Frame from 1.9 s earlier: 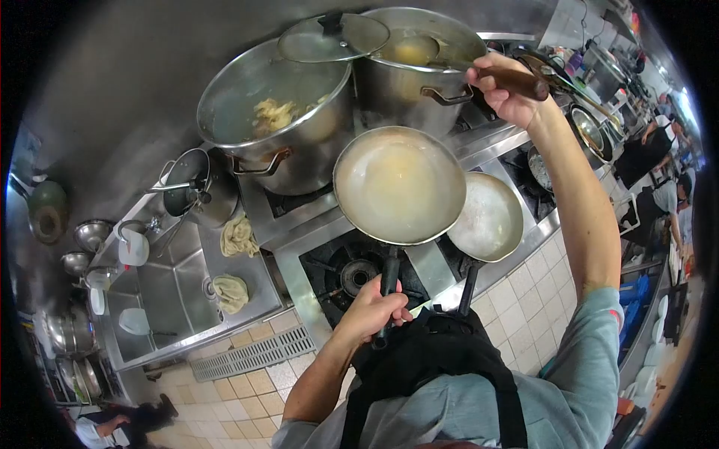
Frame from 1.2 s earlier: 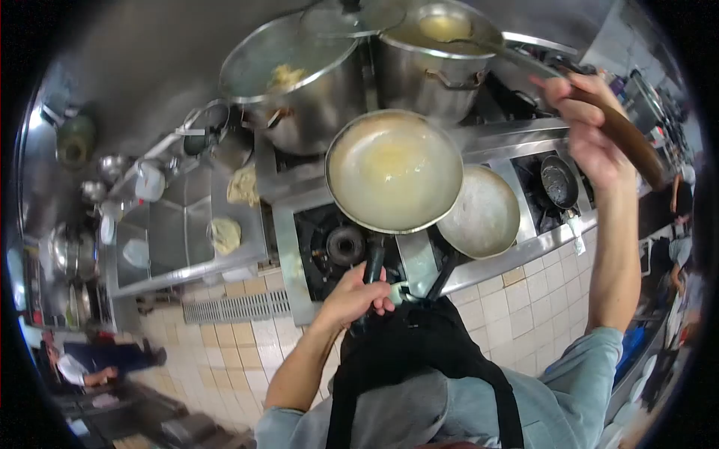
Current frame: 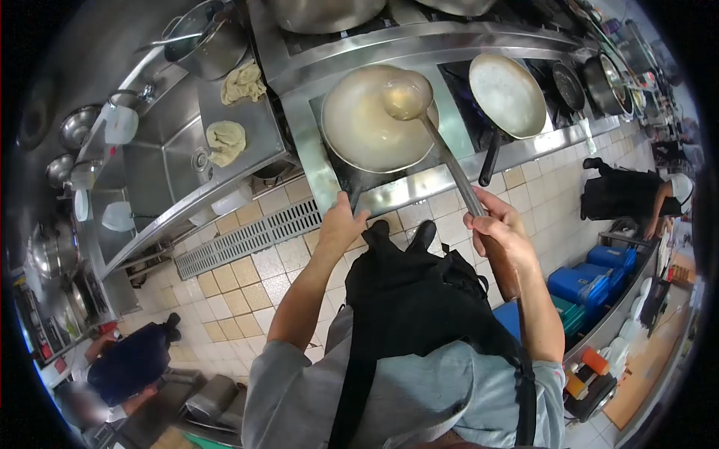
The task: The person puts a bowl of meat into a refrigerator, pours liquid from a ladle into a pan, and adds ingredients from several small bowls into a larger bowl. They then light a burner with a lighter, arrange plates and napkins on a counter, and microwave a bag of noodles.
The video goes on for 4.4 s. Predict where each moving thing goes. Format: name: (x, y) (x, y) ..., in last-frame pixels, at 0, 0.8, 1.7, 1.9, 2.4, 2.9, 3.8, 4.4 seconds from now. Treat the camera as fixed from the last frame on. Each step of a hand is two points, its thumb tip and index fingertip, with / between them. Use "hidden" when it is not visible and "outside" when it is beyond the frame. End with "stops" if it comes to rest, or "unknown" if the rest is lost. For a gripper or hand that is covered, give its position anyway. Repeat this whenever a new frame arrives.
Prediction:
frying pan with black handle: (377, 123) (404, 127) (404, 127) (404, 127) hidden hidden hidden hidden
long steel ladle with wooden handle: (455, 171) (486, 200) (621, 350) (596, 359) (578, 366) (582, 386) (570, 403) (567, 403)
left hand: (363, 208)/(345, 201) (341, 208)/(327, 191) (587, 363)/(592, 355) (572, 368)/(570, 366) (576, 365)/(579, 360) (587, 380)/(590, 376) (577, 397)/(580, 394) (575, 397)/(578, 394)
right hand: (477, 222)/(468, 191) (493, 272)/(503, 230) (539, 408)/(549, 406) (508, 440)/(507, 442) (516, 430)/(513, 428) (521, 433)/(519, 432) (511, 444)/(510, 442) (511, 441)/(512, 440)

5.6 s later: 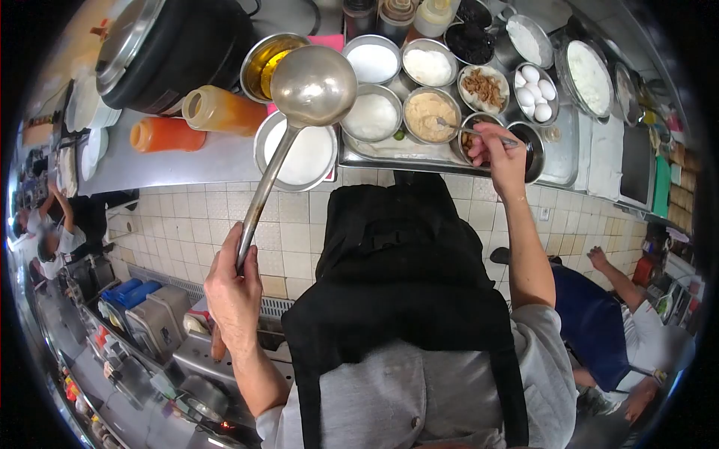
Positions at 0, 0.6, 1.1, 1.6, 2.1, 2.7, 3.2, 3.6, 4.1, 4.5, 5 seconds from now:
long steel ladle with wooden handle: (263, 191) (262, 195) (245, 210) (242, 221) (248, 216) (244, 222) (244, 222) (243, 225) (258, 226) stops
small metal spoon: (470, 131) (455, 132) (392, 111) (384, 109) (403, 106) (383, 109) (383, 110) (413, 94) (405, 56) (377, 50) (396, 46)
left hand: (250, 249)/(236, 227) (249, 255)/(236, 228) (241, 266)/(226, 242) (241, 277)/(225, 253) (244, 269)/(229, 243) (242, 275)/(228, 249) (240, 272)/(227, 248) (241, 279)/(226, 254) (254, 269)/(242, 241) stops
right hand: (484, 132)/(474, 130) (470, 140)/(462, 135) (405, 111)/(397, 109) (396, 105)/(386, 106) (415, 108)/(406, 106) (393, 104)/(385, 106) (391, 107)/(383, 108) (422, 90)/(410, 90) (418, 60)/(406, 56) (384, 47)/(379, 47) (411, 42)/(400, 41)

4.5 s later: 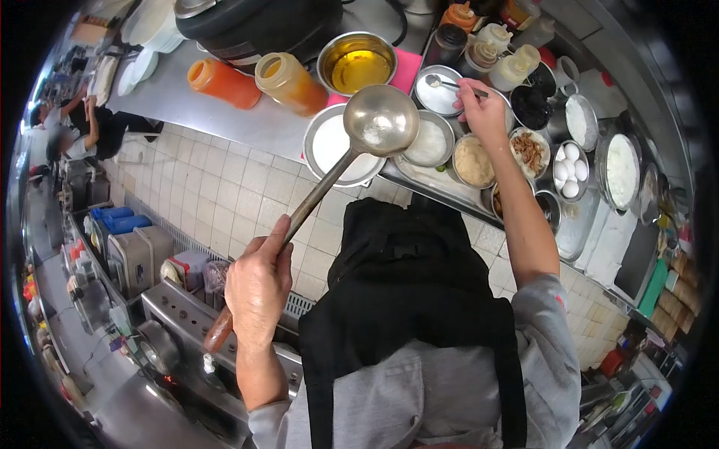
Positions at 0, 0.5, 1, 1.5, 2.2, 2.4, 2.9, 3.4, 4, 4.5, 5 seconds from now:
long steel ladle with wooden handle: (306, 208) (304, 210) (309, 207) (302, 213) (322, 188) (329, 187) (332, 190) (327, 191) (262, 212) (246, 242) (265, 269)
small metal spoon: (455, 86) (475, 91) (461, 88) (459, 85) (504, 163) (498, 171) (515, 173) (497, 165) (477, 175) stops
left hand: (285, 247)/(284, 219) (288, 248)/(286, 218) (291, 248)/(290, 219) (286, 255)/(282, 227) (294, 230)/(296, 200) (298, 228)/(302, 198) (301, 226)/(309, 196) (296, 230)/(301, 200) (242, 267)/(234, 240) (237, 297)/(226, 277) (273, 323)/(255, 307)
right hand: (462, 86)/(456, 84) (490, 93)/(480, 88) (469, 87)/(463, 84) (464, 83)/(458, 81) (518, 167)/(510, 164) (510, 177)/(503, 174) (532, 182)/(525, 175) (509, 194)/(506, 183) (492, 137)/(507, 108) (453, 62)/(489, 50) (466, 62)/(485, 44)

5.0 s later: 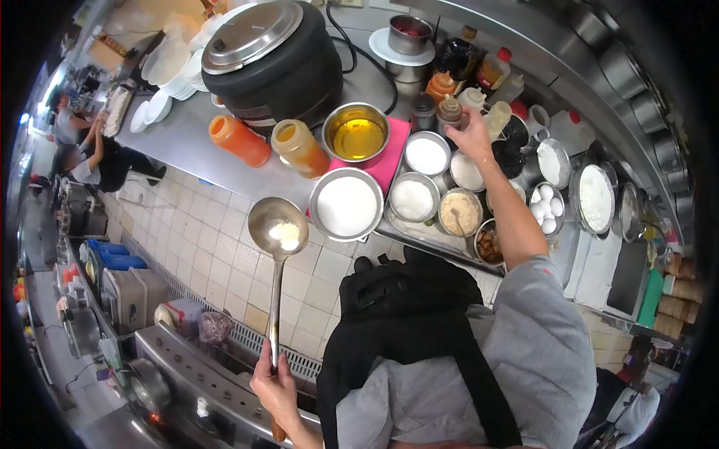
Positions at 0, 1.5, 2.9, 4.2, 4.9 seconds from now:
long steel ladle with wooden handle: (275, 309) (304, 335) outside outside outside
squeeze bottle of dark sauce: (451, 118) (468, 140) outside outside outside
left hand: (281, 357)/(265, 343) (314, 377)/(301, 373) outside outside outside
right hand: (447, 126)/(463, 108) (491, 135)/(500, 108) outside outside outside

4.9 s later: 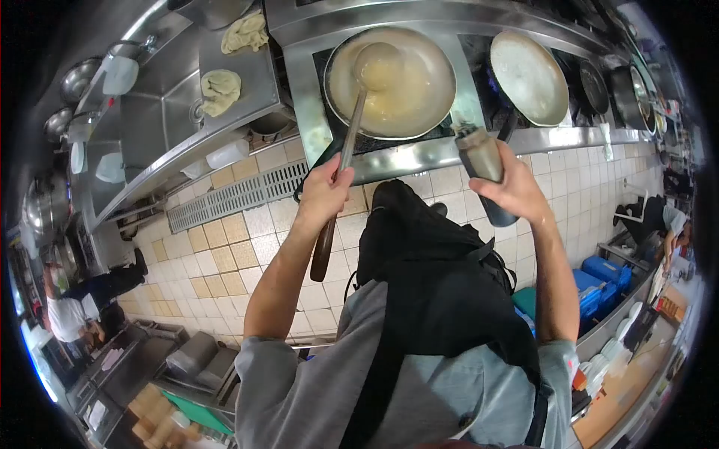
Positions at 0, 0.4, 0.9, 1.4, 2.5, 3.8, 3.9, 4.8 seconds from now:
long steel ladle with wooden handle: (348, 148) (338, 140) (357, 135) (357, 135) (357, 135) hidden hidden hidden
squeeze bottle of dark sauce: (486, 175) (492, 170) (483, 182) (494, 203) (494, 216) (550, 364) (546, 379) outside
left hand: (353, 170)/(350, 160) (339, 167)/(330, 152) (308, 178)/(282, 150) (321, 163)/(317, 150) (317, 162)/(299, 135) (541, 380)/(562, 365) (535, 392)/(553, 383) outside
right hand: (480, 182)/(491, 143) (483, 179)/(490, 148) (468, 193)/(486, 155) (480, 212)/(500, 180) (484, 237)/(500, 197) (539, 366)/(556, 364) (534, 381)/(550, 383) (437, 447)/(439, 447)

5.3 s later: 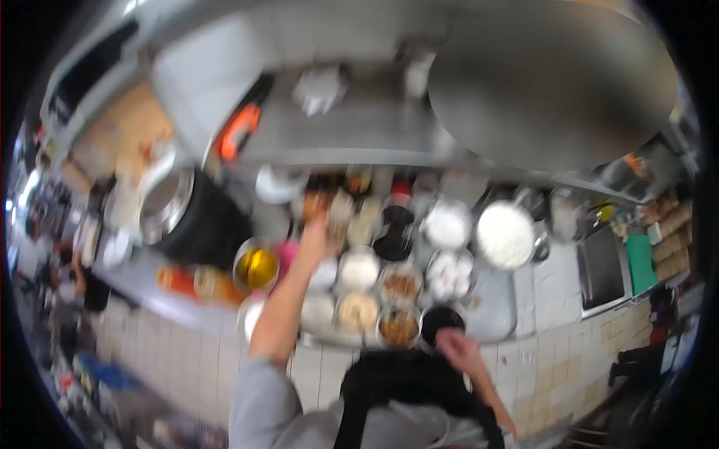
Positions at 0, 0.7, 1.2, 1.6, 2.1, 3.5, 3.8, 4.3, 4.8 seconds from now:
gold foil-wrapped bouillon cube: hidden hidden hidden hidden hidden (418, 270) (413, 272) (404, 273) (395, 282)
right hand: (442, 343)/(441, 336) (486, 317)/(483, 312) (507, 321)/(505, 315) (504, 319)/(501, 315) (507, 315)/(504, 310) (422, 279)/(417, 264) (425, 273)/(416, 263) (415, 276)/(406, 268) (403, 285)/(398, 273)

